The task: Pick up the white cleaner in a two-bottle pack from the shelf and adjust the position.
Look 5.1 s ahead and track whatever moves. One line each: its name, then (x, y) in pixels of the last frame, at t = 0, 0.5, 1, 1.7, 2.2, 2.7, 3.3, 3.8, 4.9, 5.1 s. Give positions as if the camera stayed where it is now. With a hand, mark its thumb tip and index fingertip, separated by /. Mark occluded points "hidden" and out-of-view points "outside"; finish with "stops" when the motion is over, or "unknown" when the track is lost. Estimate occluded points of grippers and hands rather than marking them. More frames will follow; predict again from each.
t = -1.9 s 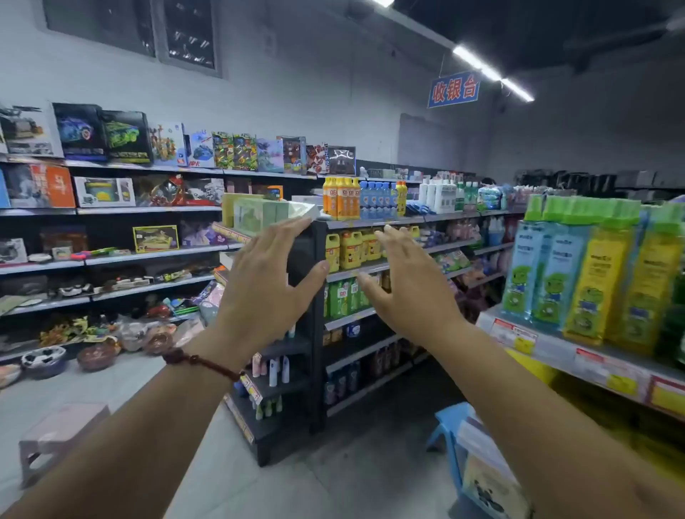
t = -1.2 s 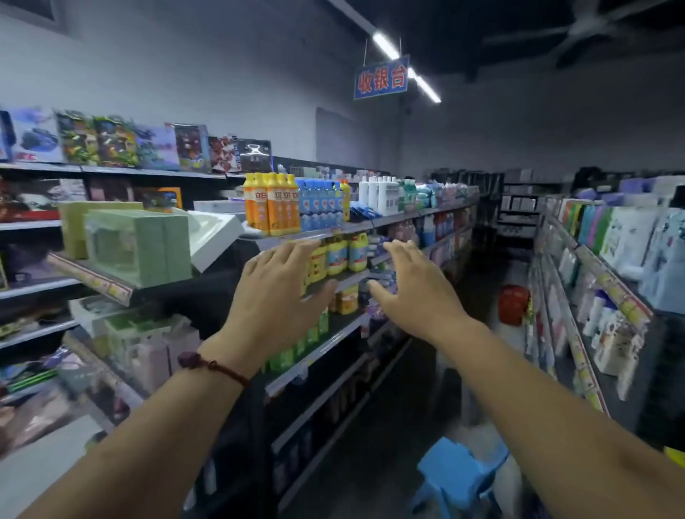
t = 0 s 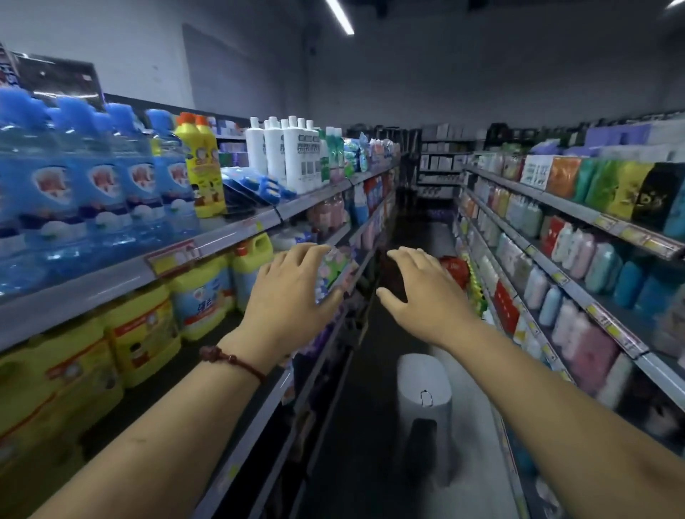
left hand: (343, 283)/(328, 241) (359, 230)/(353, 212) (352, 217)/(344, 207) (333, 216)/(328, 208) (325, 216)/(312, 212) (349, 258)/(340, 253) (345, 285)/(335, 281) (330, 295)/(316, 288) (316, 298)/(307, 286) (315, 299)/(309, 289)
right hand: (377, 287)/(390, 249) (378, 231)/(387, 215) (361, 219)/(363, 209) (337, 217)/(335, 208) (326, 223)/(317, 216) (351, 255)/(343, 246) (348, 280)/(339, 272) (329, 292)/(321, 283) (322, 288)/(313, 280) (323, 292)/(314, 282)

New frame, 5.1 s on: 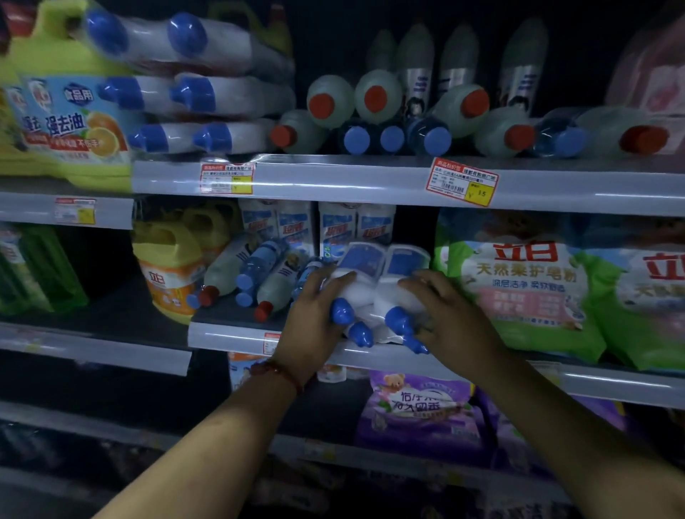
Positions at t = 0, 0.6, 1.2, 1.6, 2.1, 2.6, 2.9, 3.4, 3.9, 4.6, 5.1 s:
white cleaner two-bottle pack: (377, 284) (327, 253) (291, 353) (364, 297) (425, 282) (414, 266) (398, 269) (363, 246) (372, 235) (372, 244) (300, 275)
white cleaner two-bottle pack: (383, 333) (383, 333) (383, 333) (383, 333) (356, 324) (384, 347) (385, 354) (389, 343) stops
left hand: (345, 311)/(351, 276) (297, 262)/(275, 218) (257, 322)/(272, 327) (295, 292)/(319, 310) (362, 316)/(365, 324) (355, 339)/(357, 360) (352, 343)/(355, 358) (323, 278)/(313, 271) (356, 245)/(350, 241) (357, 260)/(353, 255) unknown
right hand: (414, 326)/(401, 281) (348, 269)/(358, 234) (312, 315)/(305, 308) (379, 271)/(376, 269) (443, 252)/(439, 254) (428, 241)/(426, 243) (415, 257)/(407, 251) (376, 237)/(371, 238) (391, 263)/(387, 253) (394, 261)/(387, 250) (333, 273)/(326, 262)

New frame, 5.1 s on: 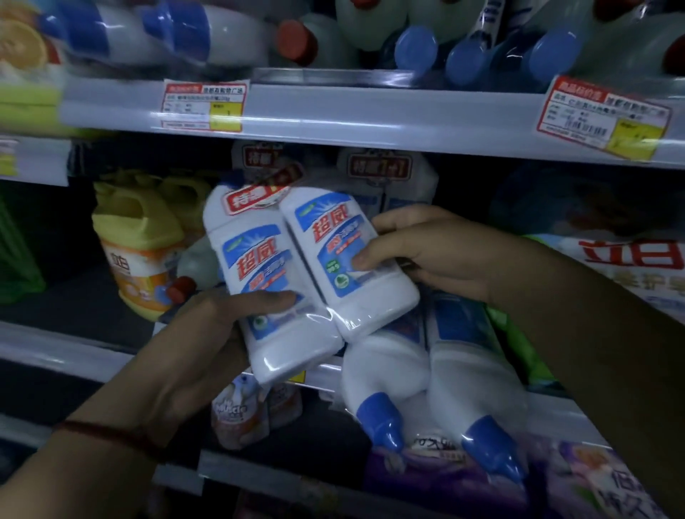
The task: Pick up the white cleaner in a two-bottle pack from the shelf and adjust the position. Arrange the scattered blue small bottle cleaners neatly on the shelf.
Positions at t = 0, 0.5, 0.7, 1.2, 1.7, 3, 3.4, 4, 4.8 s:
white cleaner two-bottle pack: (307, 268) (228, 297) (182, 287) (363, 213) (428, 214) (390, 212) (374, 211) (382, 215) (382, 215)
white cleaner two-bottle pack: (430, 380) (430, 380) (430, 380) (430, 380) (430, 380) (430, 380) (430, 380) (434, 355) (457, 301)
small blue bottle: (297, 293) (297, 293) (297, 293) (297, 293) (297, 293) (297, 293) (297, 293) (297, 293) (312, 293)
right hand: (357, 267)/(344, 251) (290, 290)/(289, 270) (268, 307)/(270, 267) (391, 268)/(406, 220) (436, 258)/(451, 238) (406, 229)/(414, 240) (393, 239)/(401, 251) (497, 416)/(468, 338) (478, 344)/(517, 321)

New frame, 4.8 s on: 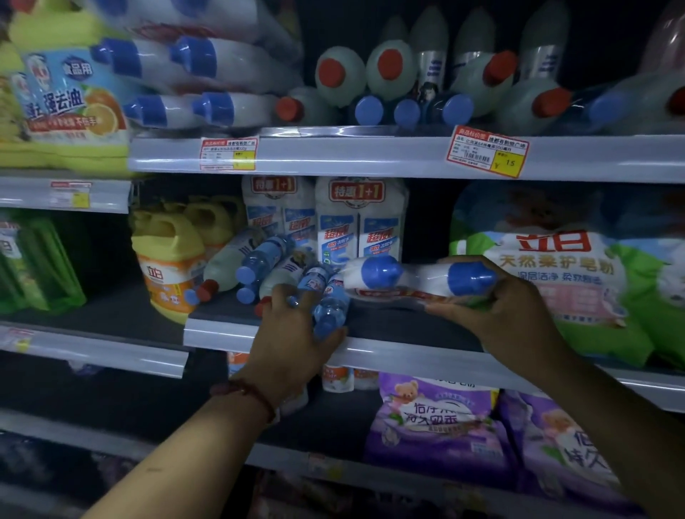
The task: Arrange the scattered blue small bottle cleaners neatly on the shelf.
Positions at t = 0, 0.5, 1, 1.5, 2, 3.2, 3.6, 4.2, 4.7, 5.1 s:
white cleaner two-bottle pack: (415, 281) (433, 325) (430, 295) (411, 251) (432, 264) (401, 242) (403, 242) (384, 227) stops
small blue bottle: (333, 305) (333, 293) (336, 277) (336, 281) (333, 282) (329, 278) (330, 279) (333, 277) (358, 271) (391, 272)
small blue bottle: (310, 285) (308, 280) hidden hidden hidden hidden hidden hidden (315, 279) (314, 255)
left hand: (346, 333)/(320, 295) (332, 308)/(324, 282) (341, 232)/(324, 233) (340, 229)/(324, 241) (327, 236)/(317, 254) (318, 228)/(302, 263) (325, 226)/(309, 264) (332, 227)/(304, 267) (321, 294)/(328, 267) (318, 238)/(312, 238)
right hand: (427, 309)/(448, 287) (469, 397)/(445, 331) (430, 325)/(446, 279) (430, 251)/(445, 216) (448, 306)/(474, 247) (412, 222)/(415, 223) (401, 275)/(426, 251) (380, 289)/(399, 257) (343, 299)/(357, 279) (372, 302)/(385, 277)

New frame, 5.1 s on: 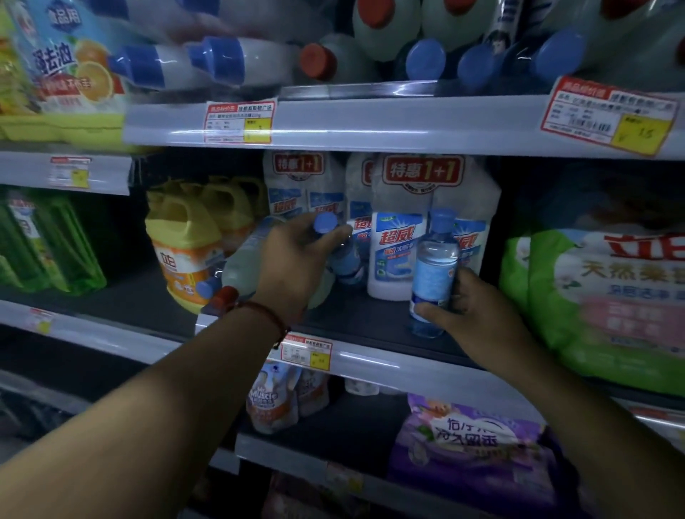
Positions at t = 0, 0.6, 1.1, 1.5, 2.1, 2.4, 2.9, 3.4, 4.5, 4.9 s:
small blue bottle: (435, 275) (483, 273) (486, 271) (482, 277) stops
small blue bottle: (341, 251) (411, 273) (421, 279) (423, 271) stops
small blue bottle: (277, 253) (277, 253) (277, 253) (277, 253) (264, 246) (283, 218) (372, 273) (374, 263) stops
small blue bottle: (268, 288) (268, 288) (268, 288) (268, 288) (268, 288) (268, 288) (268, 288) (275, 265) (371, 282) (495, 284)
left hand: (347, 230)/(340, 230) (426, 224)/(417, 226) (439, 236)/(422, 236) (345, 266)/(344, 255) (293, 262)/(281, 245) (289, 184)/(279, 186) (392, 222)/(379, 201) (285, 298)/(277, 265) (369, 201)/(364, 201) (494, 225)/(478, 217)
right hand: (408, 310)/(426, 280) (458, 308)/(475, 282) (466, 307)/(502, 271) (395, 314)/(404, 283) (316, 313)/(324, 284) (349, 317)/(366, 284) (383, 331)/(394, 293) (308, 335)/(313, 305) (399, 344)/(418, 300) (451, 322)/(473, 296)

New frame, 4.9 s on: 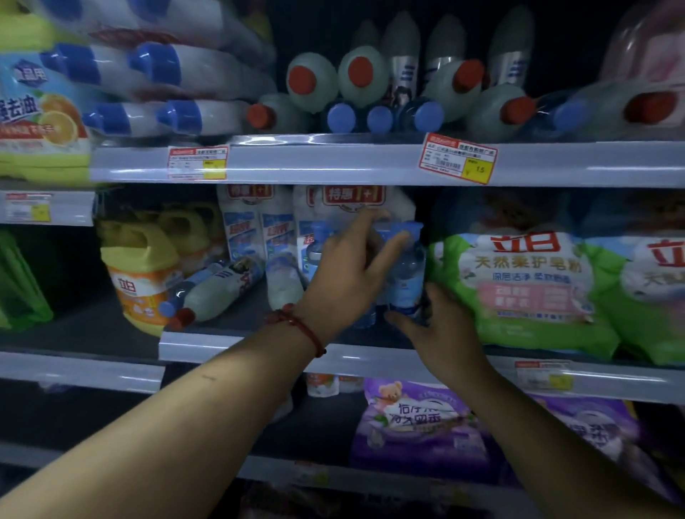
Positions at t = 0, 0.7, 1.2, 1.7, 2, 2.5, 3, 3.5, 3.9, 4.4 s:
small blue bottle: (184, 294) (184, 294) (184, 294) (174, 278) (154, 247) (346, 275) (359, 280) stops
translucent bottle with red cap: (284, 284) (284, 284) (284, 284) (284, 284) (284, 284) (284, 284) (285, 281) (265, 267) (285, 269) (281, 264)
left hand: (401, 234)/(391, 229) (333, 314)/(336, 311) (163, 312)/(158, 298) (169, 275)/(158, 272) (140, 220)/(132, 221) (299, 216)/(304, 224) (310, 312)/(293, 278) (256, 228)/(246, 232) (293, 204)/(283, 227) (231, 295)/(211, 269)
right hand: (384, 313)/(400, 291) (395, 316)/(424, 296) (279, 330)/(284, 314) (255, 324)/(263, 278) (225, 318)/(241, 268) (323, 308)/(342, 283) (345, 307)/(371, 283) (353, 284)/(388, 280) (270, 296)/(306, 274) (266, 277)/(301, 275)

